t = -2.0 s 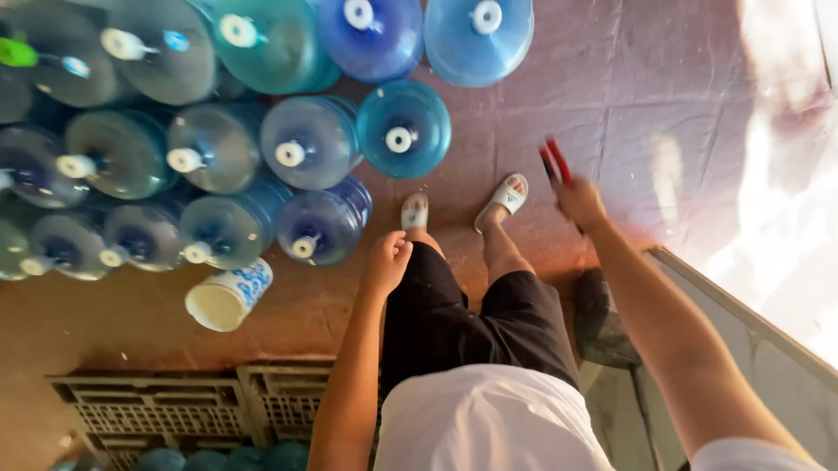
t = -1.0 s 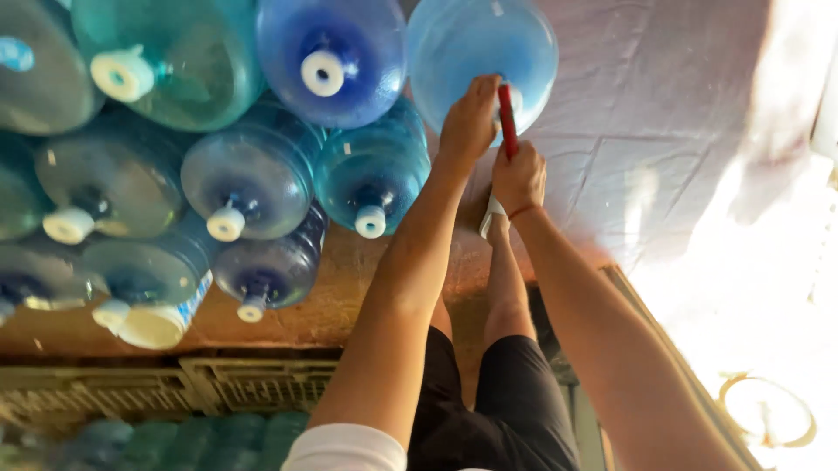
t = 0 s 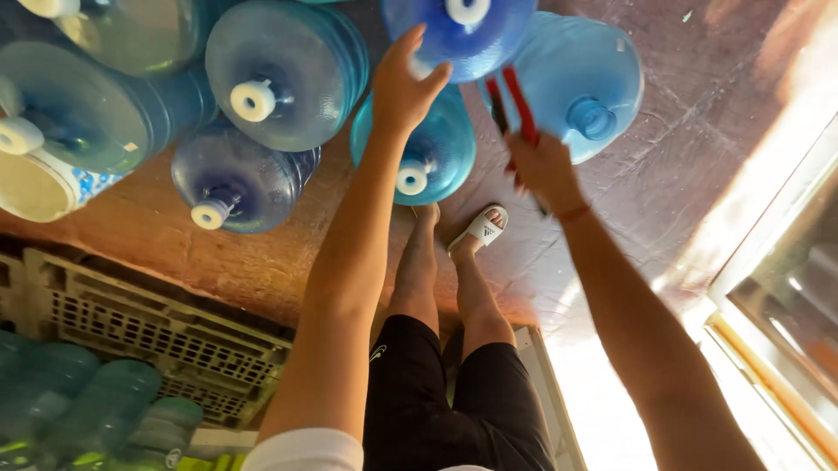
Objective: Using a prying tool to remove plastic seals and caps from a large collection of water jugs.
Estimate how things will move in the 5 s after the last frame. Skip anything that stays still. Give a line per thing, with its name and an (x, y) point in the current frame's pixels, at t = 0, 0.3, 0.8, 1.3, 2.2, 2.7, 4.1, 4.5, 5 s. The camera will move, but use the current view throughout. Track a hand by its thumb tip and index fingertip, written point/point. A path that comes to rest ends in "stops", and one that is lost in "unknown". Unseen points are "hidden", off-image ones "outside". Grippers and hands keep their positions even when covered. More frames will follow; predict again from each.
red and black prying tool: (515, 115) outside (487, 37) (483, 100) (430, 172) (440, 219) (308, 404) (251, 241) (263, 224)
white jug cap: (466, 8) (466, 8) outside (471, 58) hidden hidden hidden hidden hidden
white jug cap: (411, 178) (411, 178) (411, 178) (411, 178) (411, 178) (418, 194) hidden hidden hidden
left hand: (445, 64)/(422, 26) (471, 49)/outside (466, 56)/outside (431, 161)/(407, 126) (419, 180)/(406, 141) (416, 189)/(399, 151) outside/(66, 309) (246, 262)/(238, 237) (244, 223)/(223, 193)
right hand: (510, 138)/(510, 151) (487, 9)/(502, 24) (479, 48)/(477, 69) (476, 102)/(476, 105) (438, 192)/(447, 196) (433, 219)/(436, 227) (308, 413)/(319, 436) (251, 257)/(270, 264) (258, 235)/(273, 242)

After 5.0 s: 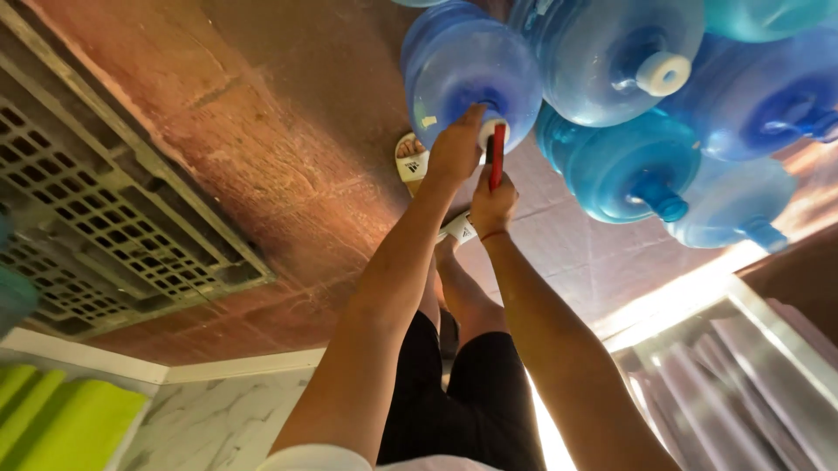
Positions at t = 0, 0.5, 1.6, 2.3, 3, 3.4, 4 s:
red and black prying tool: (496, 157) (512, 223) hidden hidden (683, 305) (663, 120) (632, 102)
white jug cap: (492, 133) (515, 187) hidden hidden hidden hidden hidden
left hand: (477, 143)/(483, 101) (468, 167)/(469, 129) unknown
right hand: (488, 166)/(484, 178) (501, 213)/(498, 218) unknown

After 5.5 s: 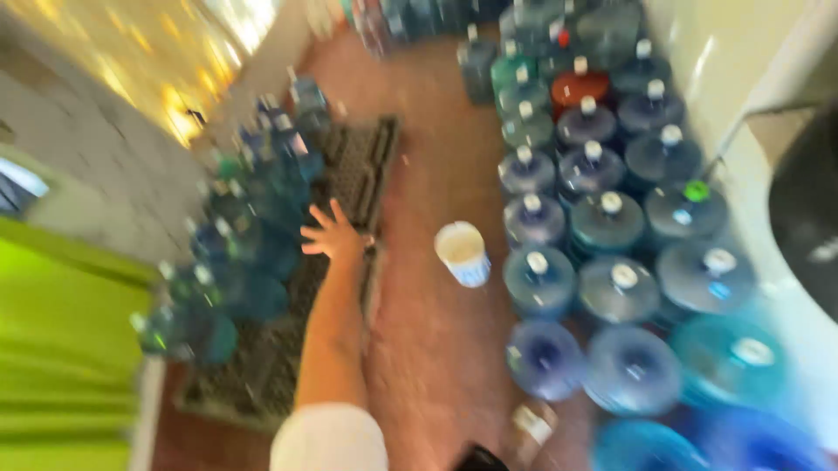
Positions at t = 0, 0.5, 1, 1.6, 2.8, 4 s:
red and black prying tool: hidden hidden hidden (761, 408) (691, 431) (542, 282)
white jug cap: (752, 351) (752, 351) (752, 351) hidden (694, 384) hidden
left hand: (364, 247)/(334, 207) (386, 316)/(357, 287) (481, 423)/(486, 382) (739, 421)/(762, 381) (695, 399)/(693, 394) (527, 308)/(530, 285)

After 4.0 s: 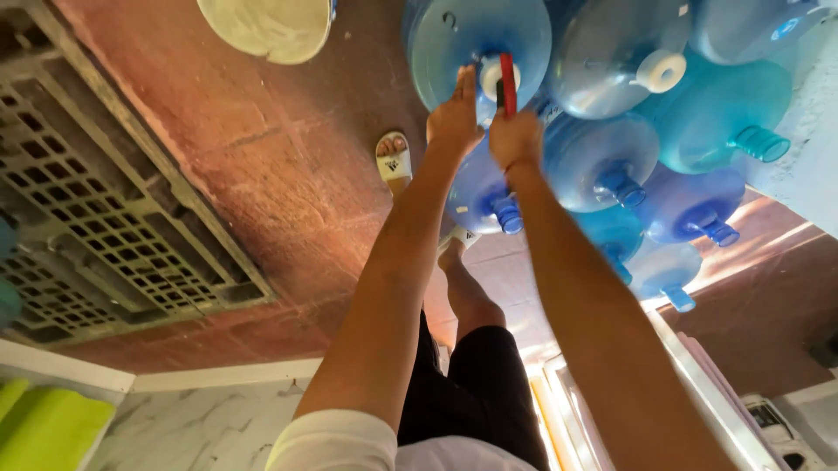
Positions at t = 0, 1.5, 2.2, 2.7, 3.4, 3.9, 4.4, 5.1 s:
red and black prying tool: (507, 89) (674, 89) (606, 134) (687, 194) (808, 29) (786, 38) (605, 298) (537, 293)
white jug cap: (661, 71) (661, 71) (626, 96) (691, 159) outside outside (566, 272) (267, 59)
white jug cap: (822, 9) (822, 9) (822, 9) (822, 9) (822, 9) outside (593, 246) (293, 71)
left hand: (474, 128)/(468, 68) (587, 91)/(632, 44) (586, 100)/(626, 41) (698, 173)/(700, 141) (741, 1)/outside outside (585, 252)/(565, 233) (266, 95)/(297, 87)
right hand: (501, 114)/(503, 125) (662, 104)/(651, 125) (607, 133)/(596, 141) (686, 203)/(679, 207) (801, 34)/(767, 64) (769, 43)/(747, 63) (600, 288)/(590, 285) (537, 312)/(547, 321)

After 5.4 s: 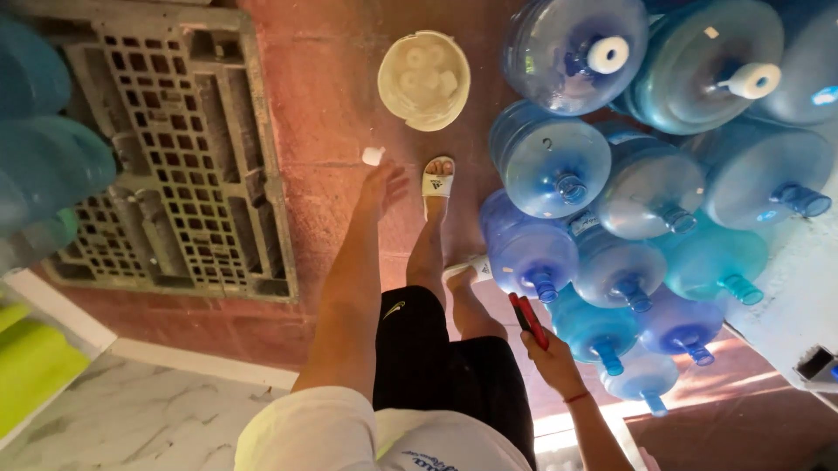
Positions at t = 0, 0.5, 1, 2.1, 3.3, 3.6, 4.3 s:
red and black prying tool: (530, 323) (569, 321) (494, 322) (507, 313) (607, 109) (574, 137) (618, 236)
white jug cap: (608, 55) (608, 55) (608, 55) (608, 55) (608, 55) (616, 86) hidden
left hand: (394, 163)/(397, 165) (382, 298)/(377, 292) (390, 233)/(380, 222) (448, 220)/(431, 208) (595, 92)/(623, 61) (584, 96)/(625, 50) (473, 86)/(448, 56)
right hand: (524, 336)/(525, 346) (552, 324)/(554, 328) (491, 329)/(497, 329) (504, 323)/(505, 321) (601, 111)/(592, 121) (574, 130)/(573, 132) (609, 232)/(597, 247)

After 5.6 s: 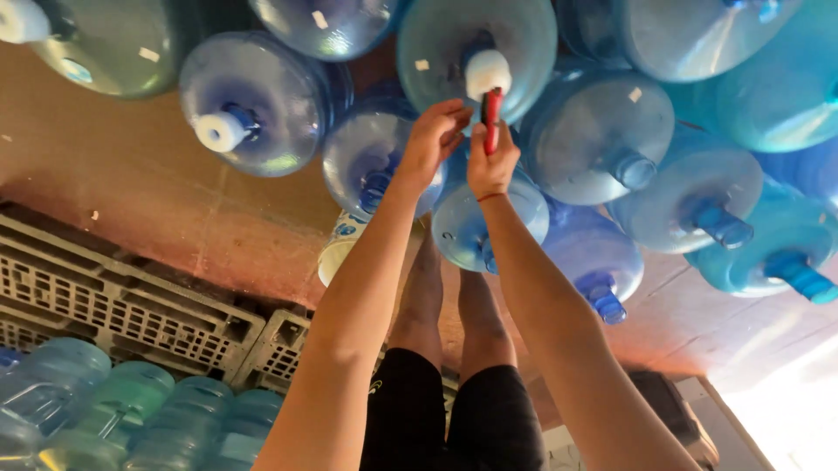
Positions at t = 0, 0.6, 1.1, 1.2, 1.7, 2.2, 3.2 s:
red and black prying tool: (491, 120) (546, 225) outside outside outside outside (589, 23)
white jug cap: (487, 75) (491, 97) hidden hidden hidden hidden hidden
left hand: (457, 121)/(459, 103) (523, 73)/(499, 45) outside outside outside outside outside
right hand: (484, 125)/(484, 140) (537, 231)/(530, 244) outside outside outside outside (584, 4)/(583, 8)

